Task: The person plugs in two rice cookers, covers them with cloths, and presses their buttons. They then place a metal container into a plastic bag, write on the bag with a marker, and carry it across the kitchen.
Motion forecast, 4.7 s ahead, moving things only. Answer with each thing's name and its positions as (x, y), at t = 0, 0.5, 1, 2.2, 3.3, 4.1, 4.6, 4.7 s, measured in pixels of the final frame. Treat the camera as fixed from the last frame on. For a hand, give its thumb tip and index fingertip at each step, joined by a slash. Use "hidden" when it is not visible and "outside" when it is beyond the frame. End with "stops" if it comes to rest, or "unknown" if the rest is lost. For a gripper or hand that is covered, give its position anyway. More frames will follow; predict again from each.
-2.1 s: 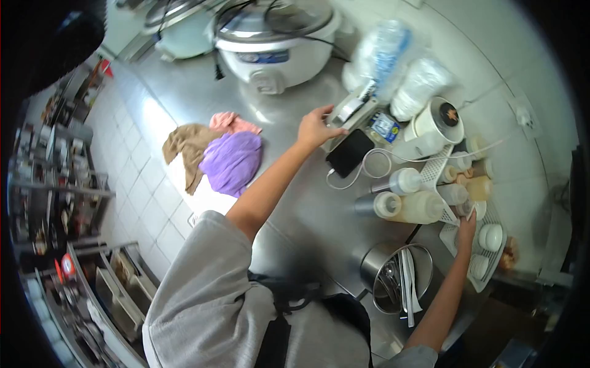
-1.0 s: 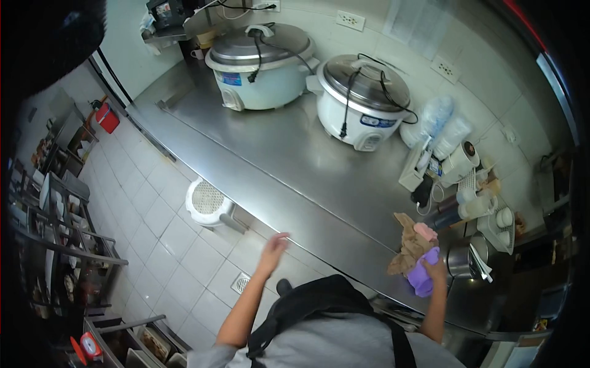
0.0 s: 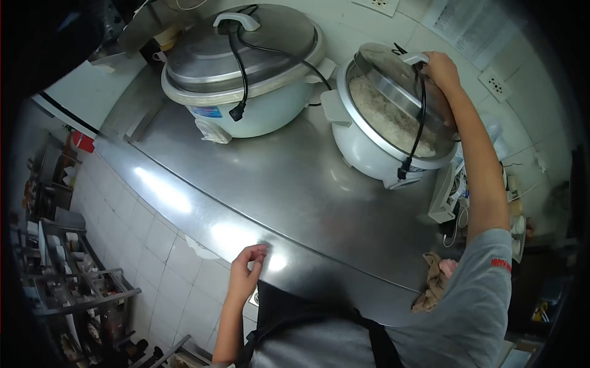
large pale blue rice cooker: (244, 90) (244, 90) (244, 90) (244, 90) (244, 90) (244, 90) (246, 78) (248, 78)
large steel cooker lid with white handle: (241, 48) (241, 48) (229, 52) (245, 53) (245, 53) (245, 53) (246, 58) (248, 58)
black power cord with plug: (238, 111) (238, 111) (238, 111) (240, 121) (369, 89) (338, 37) (323, 43) (340, 34)
left hand: (261, 258)/(263, 248) (238, 221)/(246, 212) (178, 181)/(184, 172) (153, 146)/(156, 137) outside (176, 38)/(172, 31) (174, 50)/(186, 53) (174, 52)/(186, 54)
right hand: (428, 65)/(421, 56) (351, 31)/(337, 14) (237, 19)/(232, 14) (236, 90)/(246, 79) (343, 68)/(346, 43) (331, 34)/(341, 44) (312, 40)/(327, 41) (331, 36)/(339, 37)

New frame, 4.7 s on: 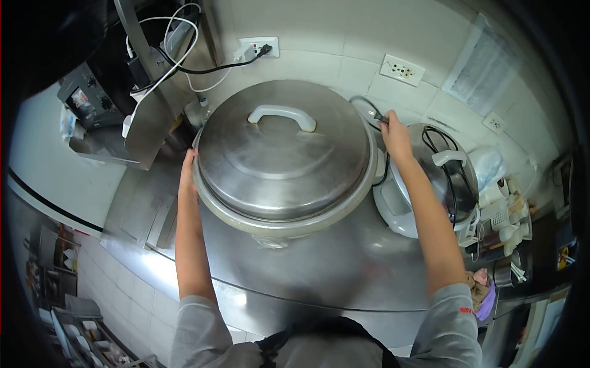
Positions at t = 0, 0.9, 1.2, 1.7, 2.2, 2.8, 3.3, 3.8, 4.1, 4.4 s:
small white rice cooker: (424, 189) (424, 189) (424, 189) (424, 189) (424, 189) (424, 189) (429, 203) (436, 202) stops
small steel cooker lid with white handle: (442, 172) (442, 172) (442, 172) (442, 172) (442, 172) (442, 172) (440, 190) (450, 192) stops
black power cord with plug: (382, 119) (398, 84) (363, 98) (461, 99) (491, 130) (481, 137) (473, 152) (497, 130) (493, 126) (495, 125)
left hand: (196, 149)/(207, 149) (194, 153)/(208, 151) (194, 153)/(209, 151) (196, 154)/(212, 151) (202, 155)/(213, 154) (243, 213)/(234, 195) (410, 158)/(396, 154) (413, 169)/(402, 154) (414, 171)/(405, 155) (407, 174)/(405, 154)
right hand: (377, 124)/(383, 123) (399, 83)/(395, 94) (365, 95)/(365, 106) (461, 98)/(454, 109) (490, 125)/(485, 135) (477, 137)/(475, 137) (470, 154)/(468, 155) (494, 127)/(490, 134) (489, 123)/(487, 131) (491, 122)/(489, 131)

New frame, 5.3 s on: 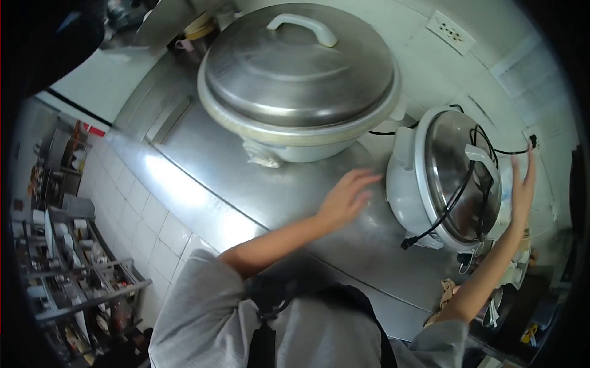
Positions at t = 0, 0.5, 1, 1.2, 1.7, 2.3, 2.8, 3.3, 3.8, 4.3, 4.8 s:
rectangular metal container: (170, 121) (170, 121) (170, 121) (170, 121) (170, 121) (170, 121) (174, 115) (184, 130) (198, 149) (199, 150) (201, 166)
rectangular metal container: (159, 116) (159, 116) (159, 116) (159, 116) (159, 116) (159, 116) (165, 107) (174, 123) (187, 141) (187, 142) (185, 146)
left hand: (364, 188)/(371, 172) (259, 156)/(274, 159) (261, 162)/(270, 161) (255, 168)/(246, 146) (256, 155)/(215, 106) (202, 154)/(189, 124) (166, 132)/(156, 112) (177, 151)/(167, 126) (188, 174)/(178, 144) (188, 174)/(177, 144) (189, 178)/(180, 151)
right hand: (515, 157)/(528, 147) (246, 253)/(242, 245) (187, 253)/(185, 246) (193, 237)/(192, 227) (281, 161)/(309, 144) (276, 170)/(278, 167) (276, 166)/(277, 162) (276, 168)/(278, 166) (278, 167)/(278, 167) (278, 164)/(278, 159) (261, 197)/(262, 194)

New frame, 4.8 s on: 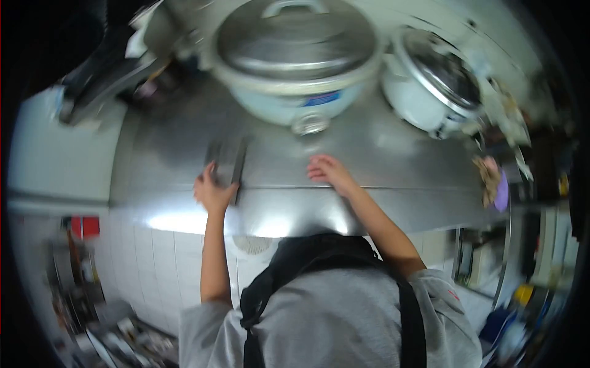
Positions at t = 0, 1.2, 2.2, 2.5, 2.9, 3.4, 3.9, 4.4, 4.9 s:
purple cloth: (502, 191) (499, 190) (494, 195) (508, 246) (427, 140) (385, 163) (336, 108) (324, 17) (374, 19)
rectangular metal container: (238, 170) (448, 171) hidden hidden hidden hidden hidden hidden (440, 170)
rectangular metal container: (213, 159) (416, 146) (406, 147) stops
left hand: (235, 185)/(213, 163) (445, 167)/(446, 151) (507, 195)/(502, 175) (568, 228)/(530, 89) (465, 214)/(470, 178) (293, 161)/(287, 165) (119, 53)/(117, 56) outside (299, 42)/(283, 23)
right hand: (316, 159)/(312, 159) (489, 188)/(492, 189) (517, 201)/(525, 183) (529, 204)/(528, 194) (485, 192)/(457, 151) (478, 144)/(476, 148) (444, 118)/(431, 116) (437, 91)/(422, 85) (492, 182)/(498, 182)

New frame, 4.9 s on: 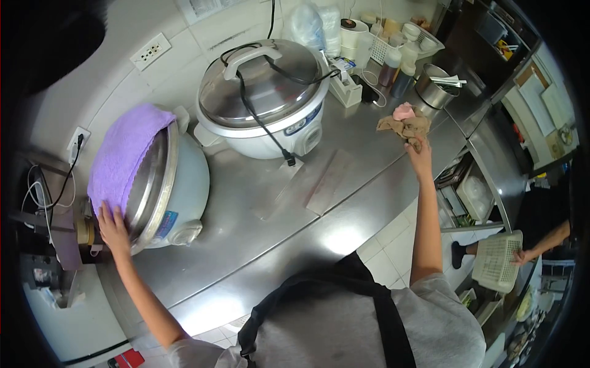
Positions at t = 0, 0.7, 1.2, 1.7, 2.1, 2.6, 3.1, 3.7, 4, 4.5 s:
brown cloth: (408, 130) (444, 99) (300, 179) (308, 277) (238, 297) (121, 187) (131, 196) stops
rectangular metal container: (328, 181) (328, 181) (328, 181) (328, 181) (328, 181) (328, 181) (328, 181) (345, 168) (351, 156) (344, 170)
clear plastic zip bag: hidden hidden hidden hidden hidden hidden (282, 23) (309, 23) outside (427, 129)
left hand: (118, 209)/(104, 200) (441, 175)/(424, 134) (183, 260)/(178, 215) (277, 330)/(270, 324) (138, 367)/outside (38, 203)/(31, 204) (297, 223)/(288, 203) (349, 191)/(332, 166) (359, 168)/(341, 149) (393, 154)/(373, 129)
right hand: (409, 141)/(418, 134) (490, 81)/(474, 62) (455, 148)/(390, 161) (354, 276)/(337, 263) (303, 236)/(307, 225) (102, 98)/(110, 86) (362, 71)/(366, 83) (296, 10)/(295, 4) outside (402, 34)/(390, 28)

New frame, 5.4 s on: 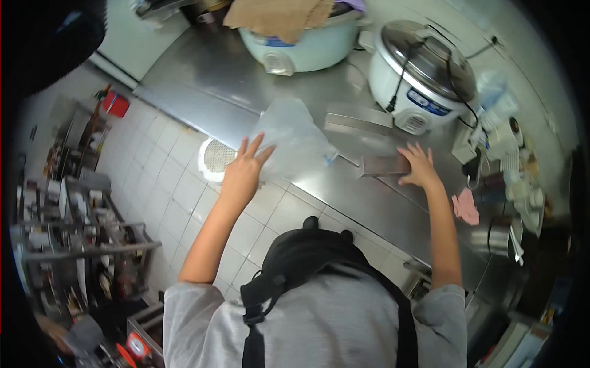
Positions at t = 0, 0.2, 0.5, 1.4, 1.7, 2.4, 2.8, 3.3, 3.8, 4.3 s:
rectangular metal container: (384, 166) (397, 173) (367, 195) (293, 169) (274, 129) (272, 131) (271, 132) (278, 115) (268, 123) (316, 155)
rectangular metal container: (359, 120) (359, 120) (359, 120) (349, 119) (359, 130) (332, 165) (276, 123) (285, 108) (279, 119) (324, 149)
clear plastic zip bag: (293, 140) (297, 144) (345, 170) (299, 162) (283, 137) (252, 124) (267, 124) (273, 80) (261, 100) (301, 115)
left hand: (247, 167)/(272, 147) (266, 167)/(290, 138) (319, 192)/(345, 159) (253, 140)/(280, 100) (242, 123)/(272, 89) (270, 145)/(297, 116) (237, 112)/(265, 94) (209, 85)/(246, 57) (212, 97)/(241, 69) (282, 135)/(291, 113)
right hand: (402, 183)/(401, 150) (409, 198)/(415, 173) (385, 212)/(391, 187) (366, 132)/(368, 108) (369, 154)/(374, 124) (339, 144)/(321, 160) (279, 101)/(280, 116) (333, 96)/(338, 26) (314, 125)/(312, 120) (338, 106)/(339, 97)

